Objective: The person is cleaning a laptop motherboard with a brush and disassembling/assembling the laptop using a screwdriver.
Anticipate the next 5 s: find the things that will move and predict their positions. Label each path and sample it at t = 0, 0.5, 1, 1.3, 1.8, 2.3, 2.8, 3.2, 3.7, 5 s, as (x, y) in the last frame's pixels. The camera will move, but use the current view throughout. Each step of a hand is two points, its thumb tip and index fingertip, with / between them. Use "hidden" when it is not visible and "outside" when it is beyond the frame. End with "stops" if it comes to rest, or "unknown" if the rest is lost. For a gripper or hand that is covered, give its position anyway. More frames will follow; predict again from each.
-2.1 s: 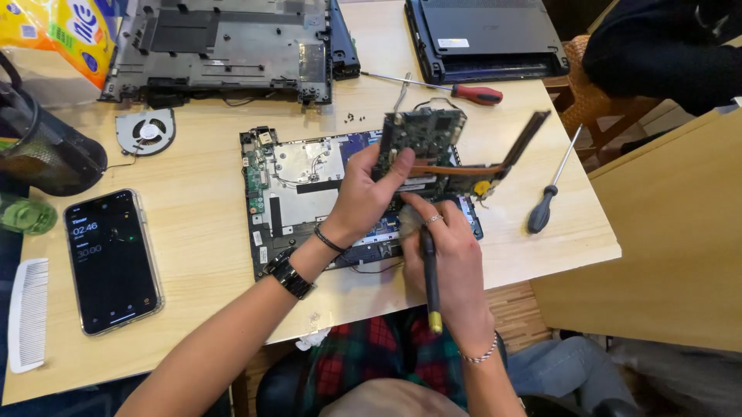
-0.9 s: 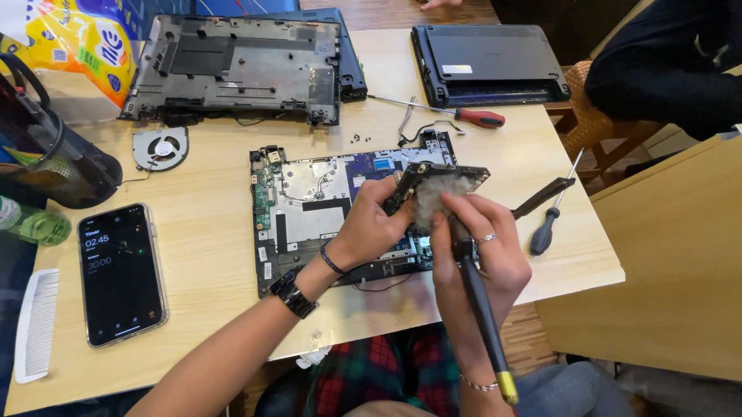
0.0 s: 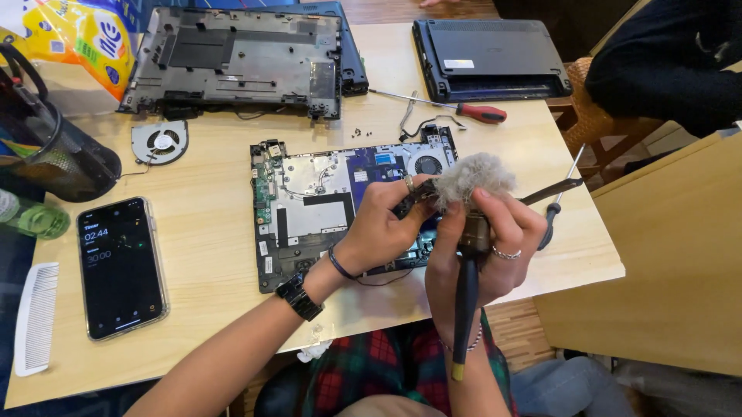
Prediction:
green laptop motherboard with copper heat pipe: (422, 195) (437, 195) (441, 191) (445, 193) (446, 201) (426, 188) (406, 146) (405, 139) (441, 160) (375, 140)
fluffy brush with black, yellow-tipped handle: (471, 253) (504, 257) (508, 247) (504, 255) (516, 260) (487, 269) (542, 244) (579, 246) (438, 301) (605, 299)
left hand: (436, 198)/(449, 188) (444, 202)/(455, 188) (444, 200)/(453, 187) (445, 197)/(457, 185) (447, 203)/(458, 193) (422, 192)/(435, 180) (391, 169)/(389, 153) (382, 150)/(382, 144) (415, 194)/(419, 162) (403, 161)/(412, 156)
right hand: (462, 197)/(478, 195) (483, 218)/(512, 211) (493, 216)/(518, 197) (491, 218)/(516, 205) (493, 226)/(519, 211) (467, 220)/(485, 235) (550, 230)/(520, 200) (535, 200)/(570, 183) (395, 261)/(403, 246) (602, 273)/(617, 260)

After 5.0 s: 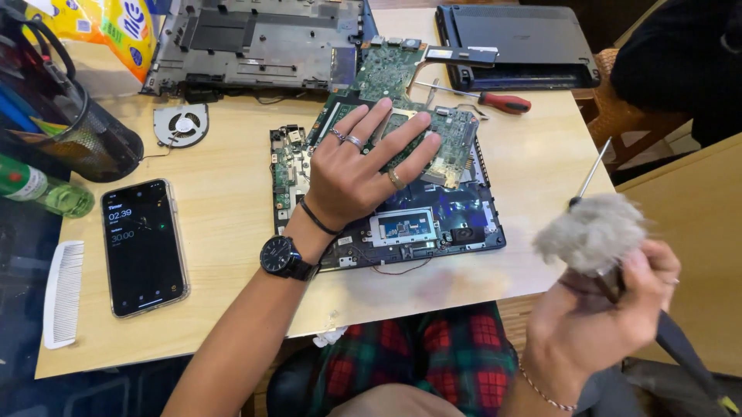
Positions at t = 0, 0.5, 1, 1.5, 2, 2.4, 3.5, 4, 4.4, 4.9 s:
green laptop motherboard with copper heat pipe: (400, 122) (431, 141) (493, 128) (480, 171) (447, 200) (436, 180) (443, 190) (441, 175) (434, 167) (414, 164)
fluffy brush with black, yellow-tipped handle: (632, 290) (524, 245) (549, 241) (575, 257) (562, 248) (655, 269) (529, 249) (492, 255) (449, 254) (533, 221)
left hand: (427, 144)/(438, 138) (465, 183)/(476, 180) (423, 141)/(389, 78) (383, 118)/(484, 159) (383, 128)/(484, 132) (377, 117)/(459, 109) (402, 140)/(499, 168) (396, 138)/(498, 173) (386, 136)/(475, 152) (365, 122)/(433, 103)
right hand: (631, 263)/(647, 251) (507, 202)/(496, 235) (521, 206)/(544, 240) (538, 233)/(557, 262) (518, 237)/(520, 257) (671, 226)/(605, 224) (521, 215)/(505, 249) (479, 228)/(487, 256) (425, 232)/(425, 263) (576, 192)/(506, 187)

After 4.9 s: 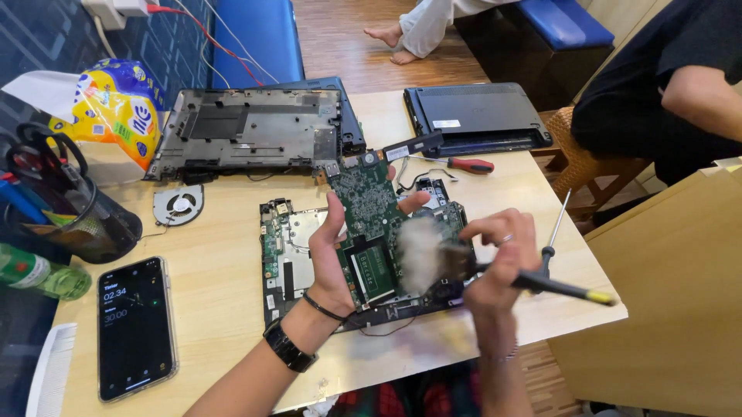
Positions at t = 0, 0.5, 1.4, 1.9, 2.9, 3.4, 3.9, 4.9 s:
green laptop motherboard with copper heat pipe: (380, 226) (389, 220) (383, 220) (380, 219) (381, 220) (388, 225) (394, 235) (390, 253)
fluffy brush with black, yellow-tipped handle: (487, 270) (431, 309) (422, 332) (386, 341) (427, 307) (456, 293) (464, 289) (437, 257)
left hand: (335, 193)/(391, 174) (347, 195)/(432, 200) (332, 189)/(388, 169) (329, 204)/(325, 184) (335, 195)/(407, 180) (344, 195)/(406, 178) (362, 203)/(442, 210) (375, 207)/(418, 218)
right hand: (514, 243)/(463, 241) (405, 288)/(403, 260) (396, 318)/(399, 282) (357, 320)/(363, 287) (406, 285)/(406, 261) (437, 270)/(436, 247) (445, 259)/(444, 239) (414, 220)/(414, 198)

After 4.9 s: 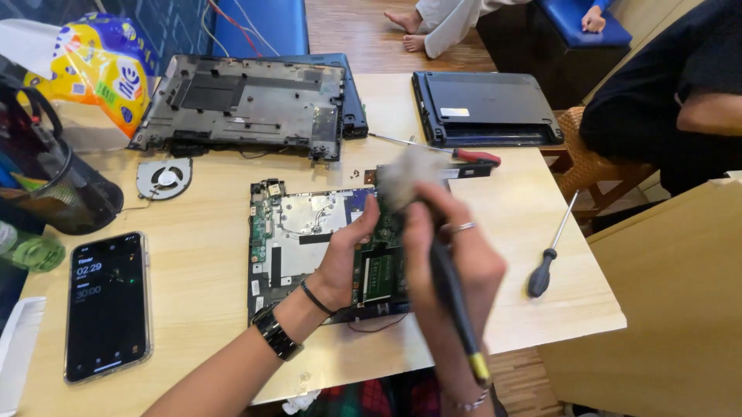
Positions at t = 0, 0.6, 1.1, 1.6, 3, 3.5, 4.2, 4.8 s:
green laptop motherboard with copper heat pipe: (386, 246) (402, 235) (399, 235) (398, 233) (408, 258) (408, 253) (401, 242) (405, 251)
fluffy brush with black, yellow-tipped handle: (438, 255) (476, 257) (535, 241) (543, 244) (524, 269) (516, 244) (527, 256) (520, 264)
left hand: (375, 196)/(419, 211) (370, 197)/(393, 206) (372, 192)/(444, 233) (363, 194)/(437, 228) (375, 219)/(445, 242) (379, 216)/(445, 242) (363, 202)/(438, 236) (372, 218)/(441, 232)
right hand: (416, 213)/(417, 190) (461, 214)/(465, 195) (529, 207)/(528, 191) (535, 205)/(534, 189) (499, 208)/(509, 205) (495, 215)/(502, 218) (493, 204)/(503, 197) (506, 209)/(505, 211)

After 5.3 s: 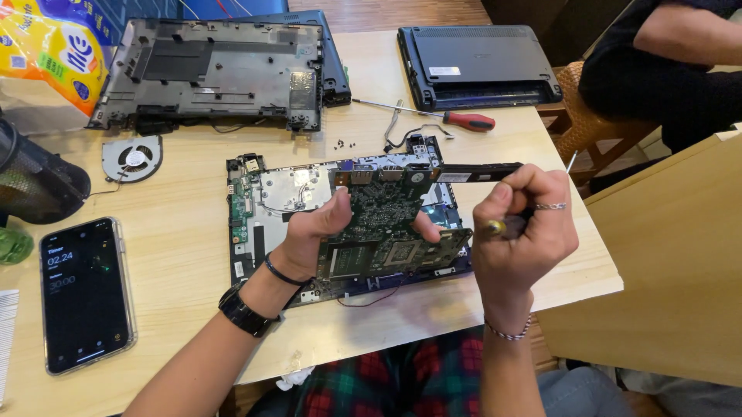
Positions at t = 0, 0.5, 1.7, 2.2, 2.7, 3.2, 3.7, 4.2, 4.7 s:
green laptop motherboard with copper heat pipe: (387, 226) (374, 207) (347, 177) (359, 176) (365, 178) (355, 180) (365, 180) (351, 173) (340, 171)
fluffy brush with black, yellow-tipped handle: (510, 227) (570, 246) (463, 279) (378, 234) (391, 237) (387, 252) (385, 257) (363, 258) (349, 271)
left hand: (350, 197)/(428, 202) (331, 175)/(414, 205) (295, 130)/(365, 137) (305, 135)/(384, 169) (320, 145)/(358, 170) (312, 140)/(390, 166) (327, 147)/(407, 179) (310, 133)/(378, 164) (296, 126)/(372, 155)
right hand: (510, 180)/(503, 188) (590, 203)/(577, 216) (456, 261)/(426, 231) (353, 223)/(355, 186) (364, 226)/(369, 187) (358, 237)/(365, 201) (358, 244)/(361, 208) (340, 245)/(337, 215) (327, 267)/(321, 239)

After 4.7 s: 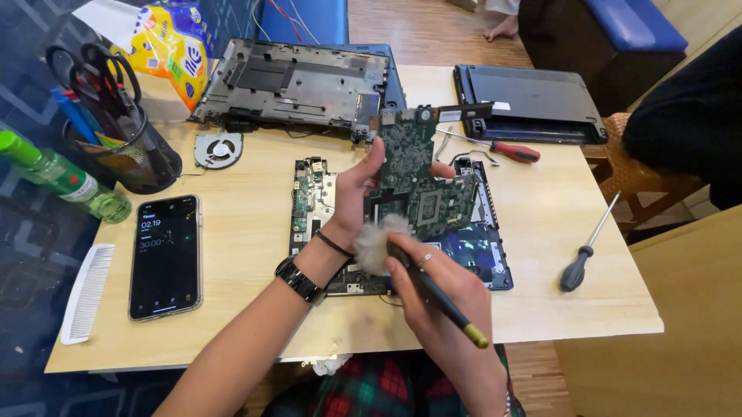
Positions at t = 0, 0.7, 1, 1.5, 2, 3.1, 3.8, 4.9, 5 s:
green laptop motherboard with copper heat pipe: (414, 180) (428, 187) (421, 183) (451, 194) (495, 147) (459, 151) (479, 157) (468, 144) (467, 146)
fluffy brush with black, yellow-tipped handle: (412, 269) (453, 237) (472, 292) (523, 288) (521, 271) (461, 249) (469, 236) (472, 245) (470, 246)
left hand: (383, 137)/(443, 169) (397, 152)/(424, 189) (396, 145)/(458, 173) (480, 277)/(504, 219) (413, 161)/(418, 119) (438, 193)/(425, 228) (439, 191)/(455, 190) (428, 183)/(441, 187) (427, 181)/(435, 187)
right hand: (393, 263)/(389, 238) (435, 218)/(441, 186) (474, 258)/(430, 266) (488, 250)/(495, 285) (519, 231)/(516, 259) (452, 222)/(462, 197) (460, 204)/(465, 177) (461, 212)/(462, 187) (460, 217)/(462, 194)

